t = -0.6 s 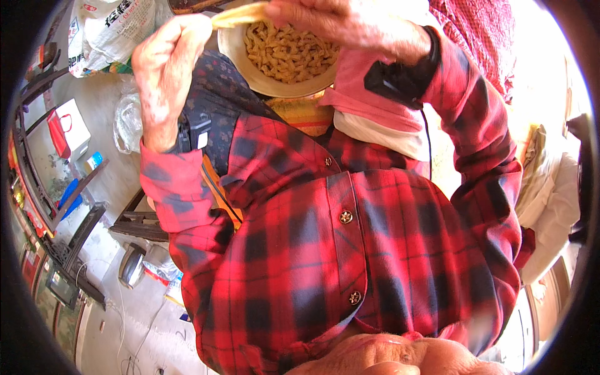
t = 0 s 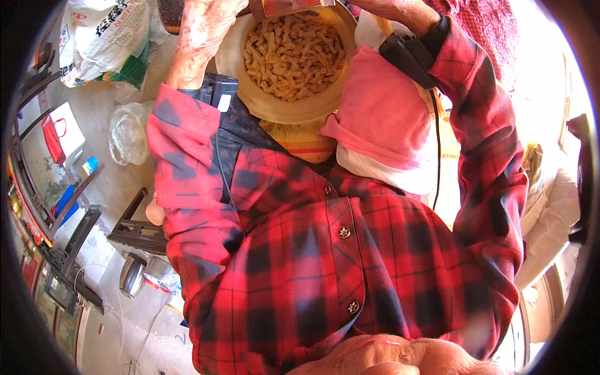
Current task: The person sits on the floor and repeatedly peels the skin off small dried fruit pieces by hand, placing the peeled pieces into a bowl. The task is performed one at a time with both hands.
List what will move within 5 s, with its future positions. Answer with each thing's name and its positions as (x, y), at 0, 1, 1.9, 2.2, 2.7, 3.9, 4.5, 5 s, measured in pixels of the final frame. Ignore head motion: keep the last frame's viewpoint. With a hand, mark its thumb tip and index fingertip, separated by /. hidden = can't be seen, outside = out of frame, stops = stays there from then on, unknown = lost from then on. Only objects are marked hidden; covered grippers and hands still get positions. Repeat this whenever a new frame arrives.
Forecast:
pale yellow dried fruit strip: hidden (321, 51) (286, 154) (233, 150) (277, 159) (288, 65) stops
left hand: outside (249, 54)/(238, 30) (258, 156)/(257, 155) (193, 156)/(188, 138) (277, 162)/(279, 146) (292, 87)/(297, 60) (304, 90)/(300, 81) (264, 71)/(261, 51)
right hand: outside (343, 61)/(357, 68) (319, 166)/(321, 158) (296, 162)/(292, 150) (299, 171)/(291, 162) (295, 100)/(299, 93) (298, 74)/(289, 92) (303, 67)/(291, 81)

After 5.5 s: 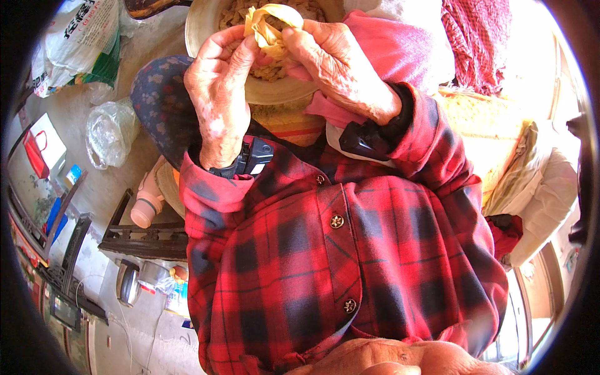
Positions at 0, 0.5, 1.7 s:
pale yellow dried fruit strip: (272, 26) (270, 31) (266, 70)
left hand: (250, 39)/(248, 21) (248, 42)/(254, 28) (258, 70)/(262, 42)
right hand: (282, 34)/(280, 59) (277, 38)/(272, 56) (277, 87)/(290, 77)

